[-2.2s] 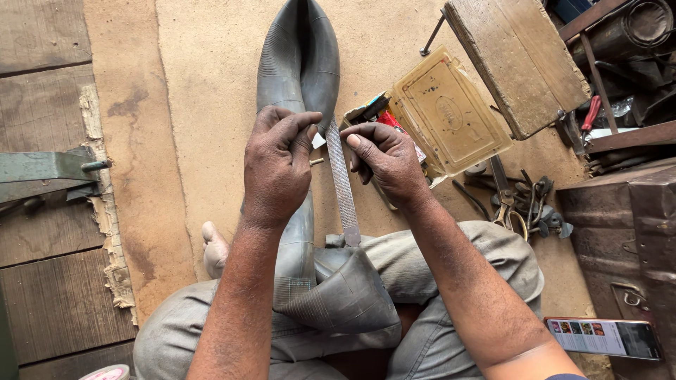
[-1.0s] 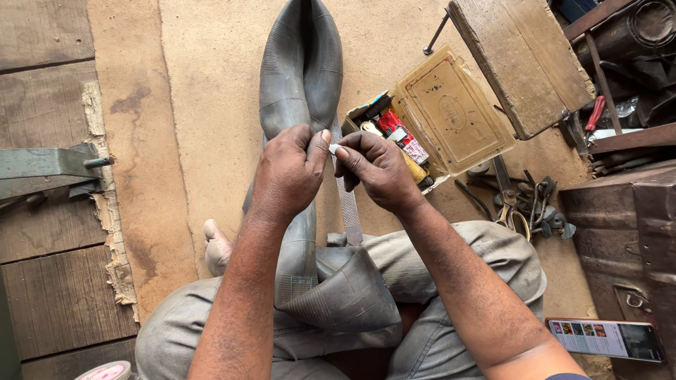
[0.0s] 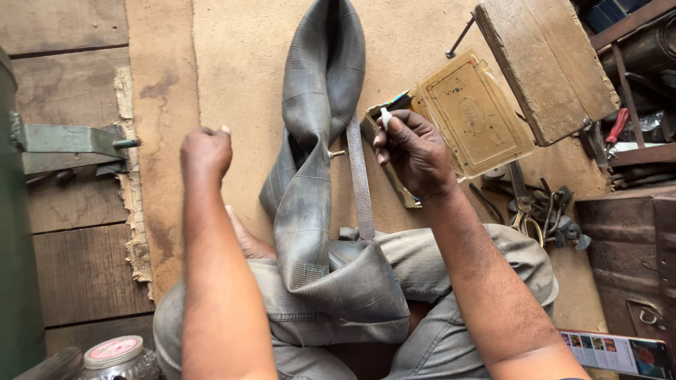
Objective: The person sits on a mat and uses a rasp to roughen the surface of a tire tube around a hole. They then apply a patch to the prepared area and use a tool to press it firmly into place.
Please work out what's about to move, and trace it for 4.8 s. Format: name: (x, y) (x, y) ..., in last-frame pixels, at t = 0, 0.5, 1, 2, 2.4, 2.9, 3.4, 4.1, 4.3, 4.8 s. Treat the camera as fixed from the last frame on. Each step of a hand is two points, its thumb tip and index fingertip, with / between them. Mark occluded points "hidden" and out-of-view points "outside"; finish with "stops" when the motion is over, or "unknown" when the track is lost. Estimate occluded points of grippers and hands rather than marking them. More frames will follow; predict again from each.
small white glue tube: (387, 118) (366, 126) (355, 147) (355, 144) (347, 151) (345, 153) (345, 156) (345, 152) (344, 154) (367, 133)
small white glue cap: (299, 145) (274, 155) (252, 163) stops
left hand: (226, 129)/(220, 139) (300, 134)/(280, 145) (320, 153)/(318, 160) (330, 149)/(326, 149) stops
right hand: (397, 120)/(385, 119) (375, 129)/(367, 130) (360, 145)/(353, 150) (359, 144)/(355, 140) (351, 151)/(351, 146) (348, 153)/(350, 148) (348, 155)/(350, 149) (348, 150)/(351, 146) (348, 154)/(350, 148) (374, 131)/(368, 129)

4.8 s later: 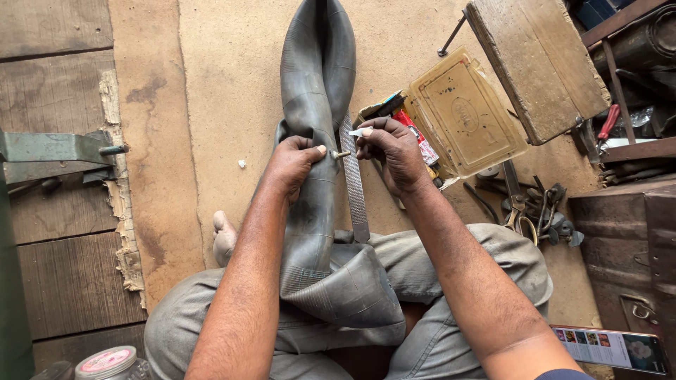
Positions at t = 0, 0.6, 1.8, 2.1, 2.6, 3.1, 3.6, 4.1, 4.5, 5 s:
small white glue tube: (360, 132) (365, 128) (359, 124) (358, 123) (355, 126) (359, 140) (452, 110) (476, 151) hidden hidden
small white glue cap: (241, 164) (241, 164) (344, 112) (352, 114) (348, 120) (347, 137) (444, 106) hidden hidden hidden
left hand: (325, 148)/(321, 146) (233, 141)/(226, 140) (336, 114)/(339, 110) (344, 115)/(348, 115) (341, 121)/(342, 121) (346, 134)/(347, 135) (282, 104)/(278, 92) outside outside outside
right hand: (367, 130)/(362, 128) (376, 124)/(369, 123) (372, 125)/(366, 121) (373, 123)/(366, 120) (368, 127)/(362, 124) (371, 143)/(367, 137) (468, 116)/(466, 108) (477, 147)/(471, 153) outside (456, 226)/(449, 219)

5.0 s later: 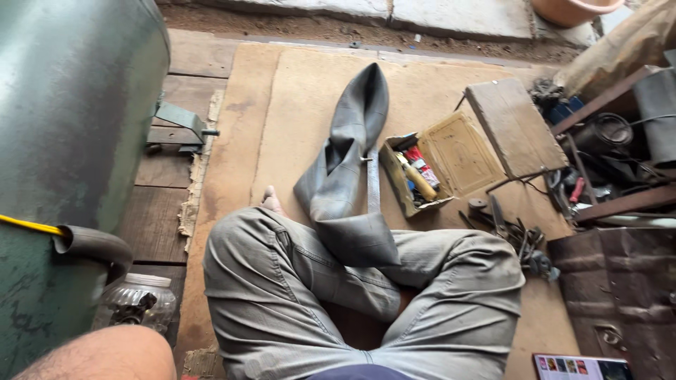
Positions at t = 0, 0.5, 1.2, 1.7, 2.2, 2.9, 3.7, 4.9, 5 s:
grey rubber inner tube: (344, 177) (344, 177) (344, 177) (344, 177) (360, 179) (358, 186) (357, 186) stops
left hand: (255, 185)/(250, 174) (270, 198)/(266, 189) (315, 144)/(312, 133) outside (362, 144)/(352, 147) (373, 149)/(365, 154) stops
right hand: (446, 169)/(442, 165) (421, 189)/(416, 187) (454, 175)/(445, 175) (563, 96)/(543, 95) (410, 159)/(405, 163) (389, 156)/(384, 160) (386, 156)/(381, 159) (447, 166)/(453, 168) (442, 176)/(449, 177)

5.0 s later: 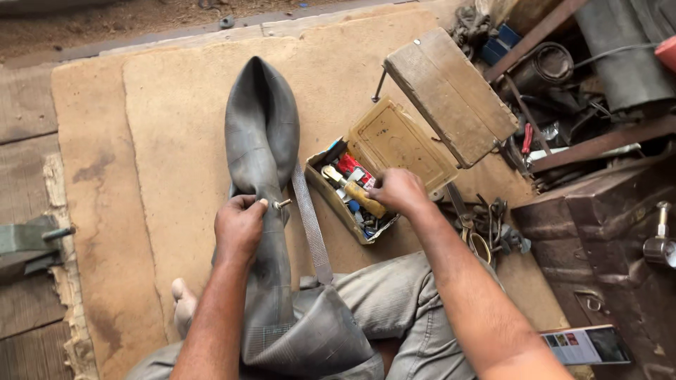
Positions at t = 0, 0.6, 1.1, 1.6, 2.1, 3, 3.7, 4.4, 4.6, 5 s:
wooden-handled patch roller: (357, 193) (358, 201) (370, 157) (382, 162) (387, 166) stops
thin bent metal pick: hidden hidden hidden hidden hidden hidden (413, 153) (304, 205) (309, 202) (313, 205)
right hand: (367, 196)/(377, 190) (358, 220)/(374, 205) (373, 187)/(386, 172) (381, 177)/(394, 167) (359, 200)/(364, 185) (343, 177)/(343, 176) (421, 155)/(425, 147) (286, 201)/(289, 195) (284, 203)/(281, 203) (289, 204)/(287, 201)

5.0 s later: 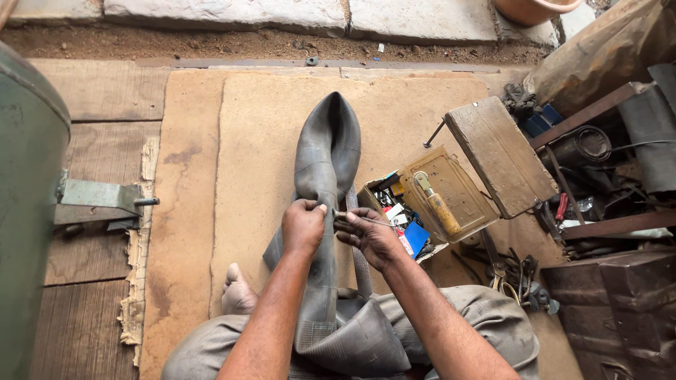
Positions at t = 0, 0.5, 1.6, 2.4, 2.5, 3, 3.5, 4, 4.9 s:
grey rubber inner tube: (325, 236) (324, 234) (326, 232) (330, 229) (329, 231) (330, 227) (330, 228) (328, 233) (341, 230)
left hand: (323, 206)/(317, 204) (322, 205)/(317, 203) (322, 204)/(322, 204) (326, 203)/(326, 202) (325, 203)/(326, 202) (327, 201)/(327, 200) (326, 200)/(327, 198) (329, 200)/(327, 211) (341, 209)/(343, 211)
right hand: (352, 215)/(349, 213) (351, 215)/(346, 212) (351, 212)/(344, 215) (354, 208)/(348, 209) (354, 211)/(348, 212) (355, 206)/(349, 206) (354, 209)/(349, 210) (353, 210)/(347, 209) (360, 201)/(355, 201)

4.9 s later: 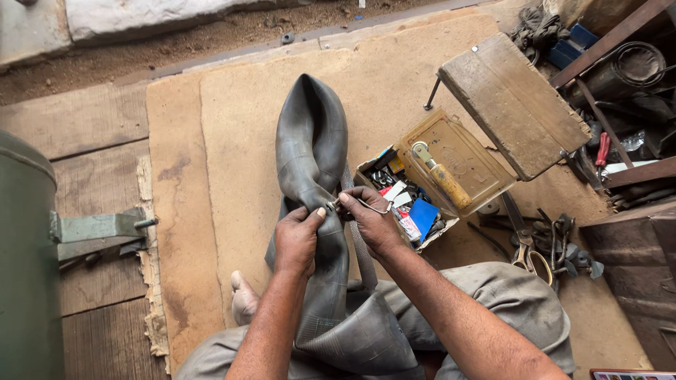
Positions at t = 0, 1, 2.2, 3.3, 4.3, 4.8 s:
left hand: (322, 209)/(326, 210) (321, 208)/(325, 206) (318, 203)/(324, 199) (316, 203)/(322, 199) stops

